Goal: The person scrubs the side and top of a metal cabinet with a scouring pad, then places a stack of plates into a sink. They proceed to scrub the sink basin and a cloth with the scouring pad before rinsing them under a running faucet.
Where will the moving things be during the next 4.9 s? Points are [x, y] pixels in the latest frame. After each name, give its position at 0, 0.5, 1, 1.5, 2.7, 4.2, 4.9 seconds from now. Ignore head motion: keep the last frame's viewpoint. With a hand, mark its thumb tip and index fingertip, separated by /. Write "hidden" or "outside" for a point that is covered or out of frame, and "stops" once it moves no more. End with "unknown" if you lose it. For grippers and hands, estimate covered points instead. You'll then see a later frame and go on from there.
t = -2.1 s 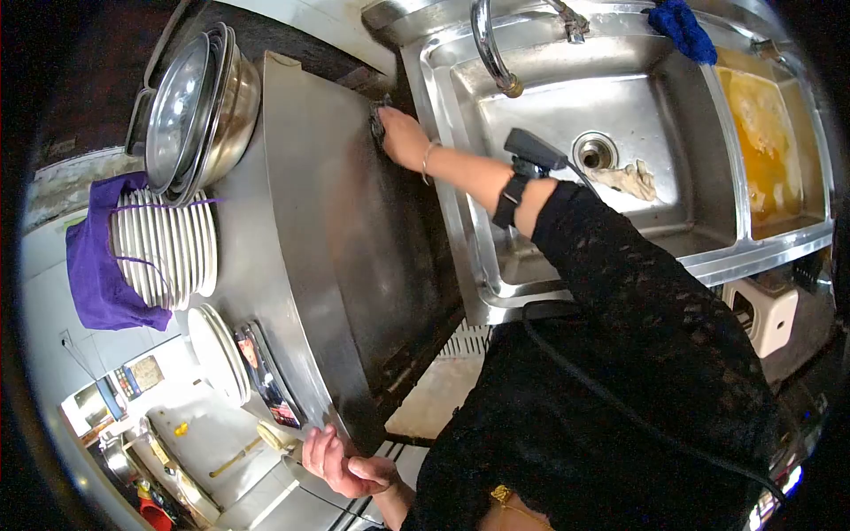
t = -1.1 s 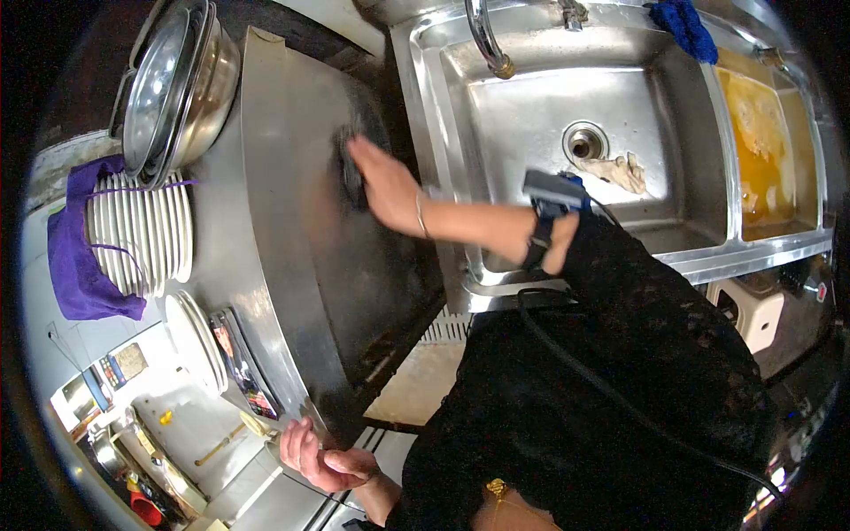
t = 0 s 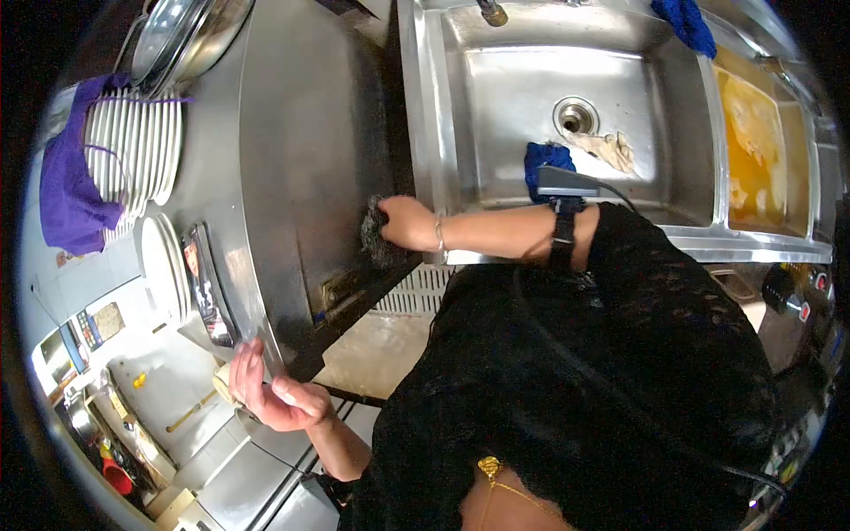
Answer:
steel wool scouring pad: [379, 231] [312, 117] [311, 165] [309, 163] [221, 222] [280, 449] [184, 421]
left hand: [272, 376]/[251, 355] [270, 376]/[250, 356] [271, 377]/[253, 356] [272, 383]/[251, 362] [266, 388]/[249, 378] [301, 443]/[267, 453] [188, 422]/[179, 417]
right hand: [384, 232]/[379, 210] [318, 104]/[315, 85] [315, 152]/[310, 135] [308, 148]/[304, 130] [229, 214]/[214, 218] [294, 457]/[266, 443] [224, 432]/[212, 428]

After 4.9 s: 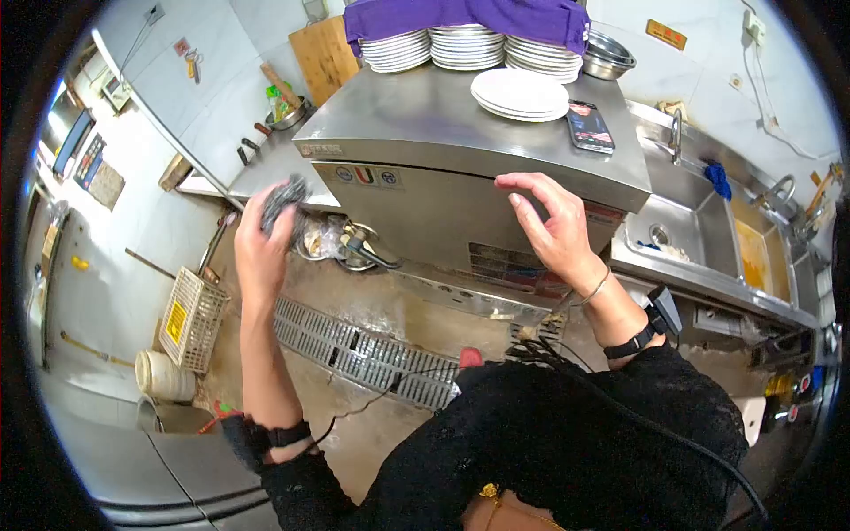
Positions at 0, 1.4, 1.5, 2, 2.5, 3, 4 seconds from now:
steel wool scouring pad: [282, 203] [344, 104] [334, 129] [347, 97] [364, 121] [377, 86] [395, 84]
left hand: [287, 209]/[283, 189] [340, 105]/[346, 97] [328, 130]/[336, 120] [345, 99]/[350, 89] [359, 123]/[367, 111] [376, 91]/[378, 79] [390, 88]/[393, 81]
right hand: [516, 201]/[506, 181] [386, 209]/[388, 197] [385, 204]/[385, 190] [403, 203]/[403, 189] [423, 226]/[426, 211] [440, 243]/[444, 226] [460, 250]/[467, 237]

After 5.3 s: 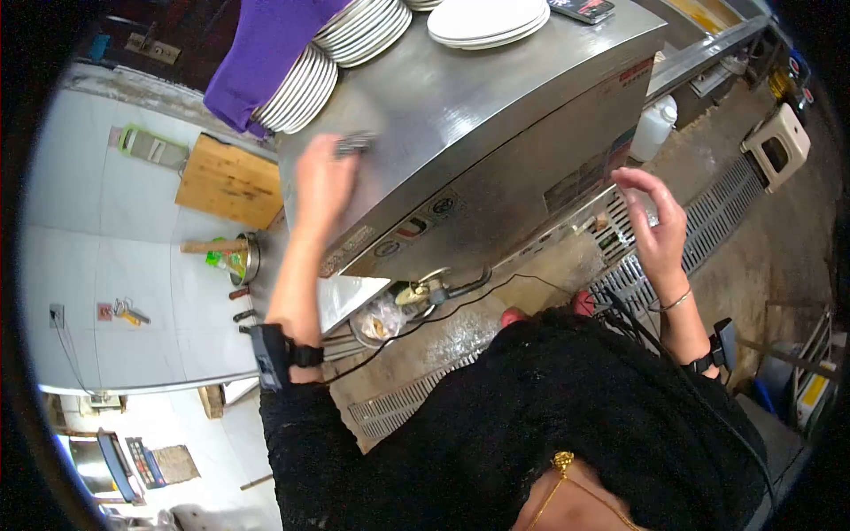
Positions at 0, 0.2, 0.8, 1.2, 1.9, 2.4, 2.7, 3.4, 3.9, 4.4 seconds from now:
steel wool scouring pad: [352, 145] [326, 151] [293, 235] [280, 230] [285, 254] [405, 152] [380, 102] [433, 123] [566, 134] hidden
left hand: [352, 154]/[346, 142] [332, 154]/[325, 144] [302, 238]/[288, 231] [287, 230]/[276, 224] [291, 256]/[278, 246] [401, 159]/[394, 144] [379, 108]/[371, 98] [429, 135]/[430, 116] [547, 148]/[557, 130] [546, 162]/[549, 153]
right hand: [631, 194]/[625, 175] [629, 198]/[623, 179] [614, 193]/[605, 174] [614, 192]/[606, 174] [612, 182]/[603, 162] unknown

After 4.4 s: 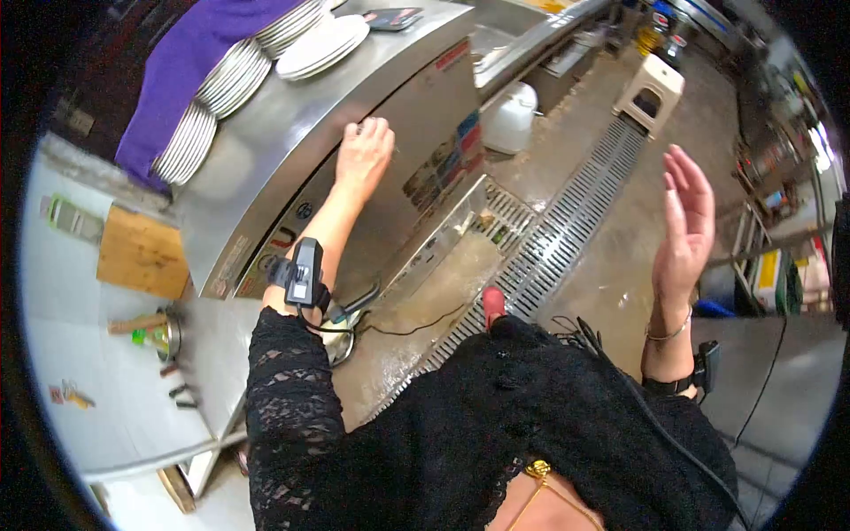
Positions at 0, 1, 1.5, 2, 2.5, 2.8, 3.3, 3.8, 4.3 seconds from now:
steel wool scouring pad: hidden hidden hidden [665, 94] [703, 86] [720, 84] [740, 82] [686, 52] [729, 61]
left hand: [379, 147]/[380, 139] [509, 219]/[498, 215] [532, 174]/[517, 172] [667, 96]/[661, 93] [610, 77]/[604, 76] [644, 69]/[640, 67] [740, 80]/[740, 79] [687, 54]/[683, 50] [730, 62]/[728, 61]
right hand: [671, 193]/[682, 156] [803, 217]/[805, 208] [804, 180]/[806, 176] [788, 131]/[790, 128] [775, 96]/[776, 93] [774, 123]/[778, 128] unknown

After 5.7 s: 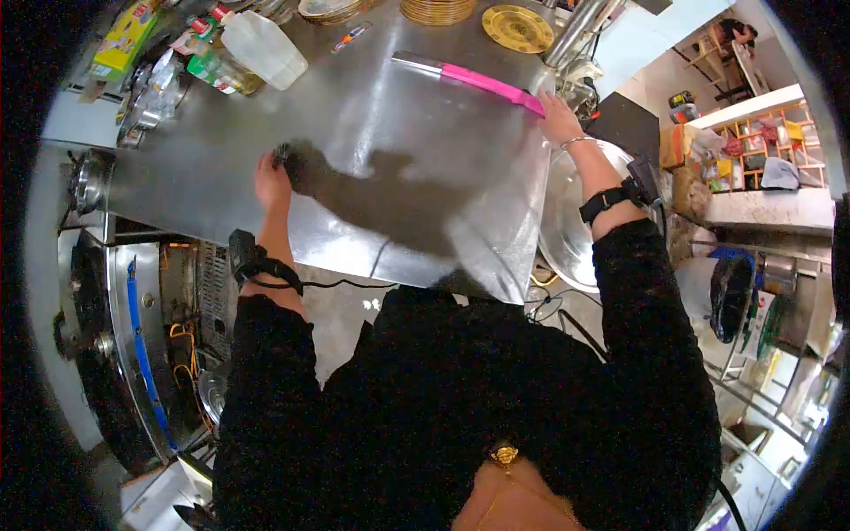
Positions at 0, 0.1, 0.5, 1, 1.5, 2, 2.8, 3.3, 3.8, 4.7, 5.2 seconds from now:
steel wool scouring pad: [282, 157] [299, 142] [423, 161] [370, 96] [332, 52] [331, 124] outside [376, 58] [384, 45] [397, 25] [445, 40]
long pink-handled utility lighter: [471, 80] [468, 78] [480, 128] [496, 230] [445, 218] [414, 193] stops
left hand: [280, 161]/[271, 151] [293, 150]/[290, 134] [415, 176]/[429, 158] [468, 103]/[479, 89] [328, 63]/[327, 55] [317, 131]/[324, 114] outside [372, 77]/[379, 62] [395, 3]/outside [394, 37]/[398, 27] [432, 48]/[445, 44]
right hand: [535, 119]/[539, 89] [530, 121]/[535, 94] [513, 195]/[530, 190] [538, 310]/[549, 298] [512, 269]/[514, 248] [478, 236]/[482, 209] [545, 195]/[554, 209] [536, 197]/[547, 209] stops

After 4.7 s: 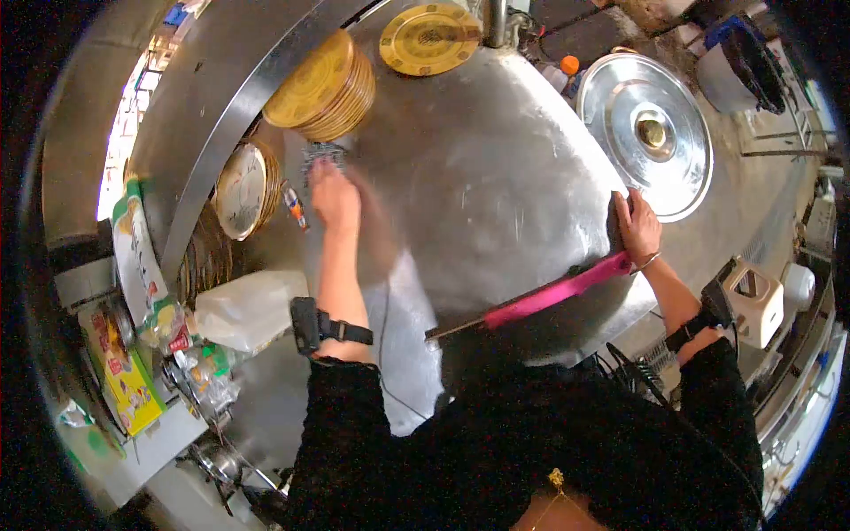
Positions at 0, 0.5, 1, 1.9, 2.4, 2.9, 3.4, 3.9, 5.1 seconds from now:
steel wool scouring pad: [324, 158] [389, 132] [345, 163] [286, 212] [321, 159] [365, 147] [397, 134] [357, 205] [427, 86]
yellow patterned plate: [430, 38] [430, 38] [430, 38] [430, 38] [430, 38] [430, 38] [430, 38] [421, 35] [310, 84]
small orange and blue tube: [295, 206] [295, 206] [286, 212] [270, 224] stops
left hand: [336, 171]/[327, 156] [388, 153]/[394, 135] [291, 133]/[288, 113] [303, 229]/[290, 218] [334, 163]/[321, 150] [381, 160]/[368, 138] [407, 153]/[399, 130] [368, 223]/[361, 198] [437, 109]/[435, 84]
right hand: [620, 196]/[629, 192] [619, 196]/[629, 192] [619, 196]/[629, 189] [617, 201]/[629, 187] [619, 195]/[630, 189] [618, 196]/[629, 192] [539, 109]/[540, 88] [441, 45]/[445, 53] [585, 156]/[606, 128]

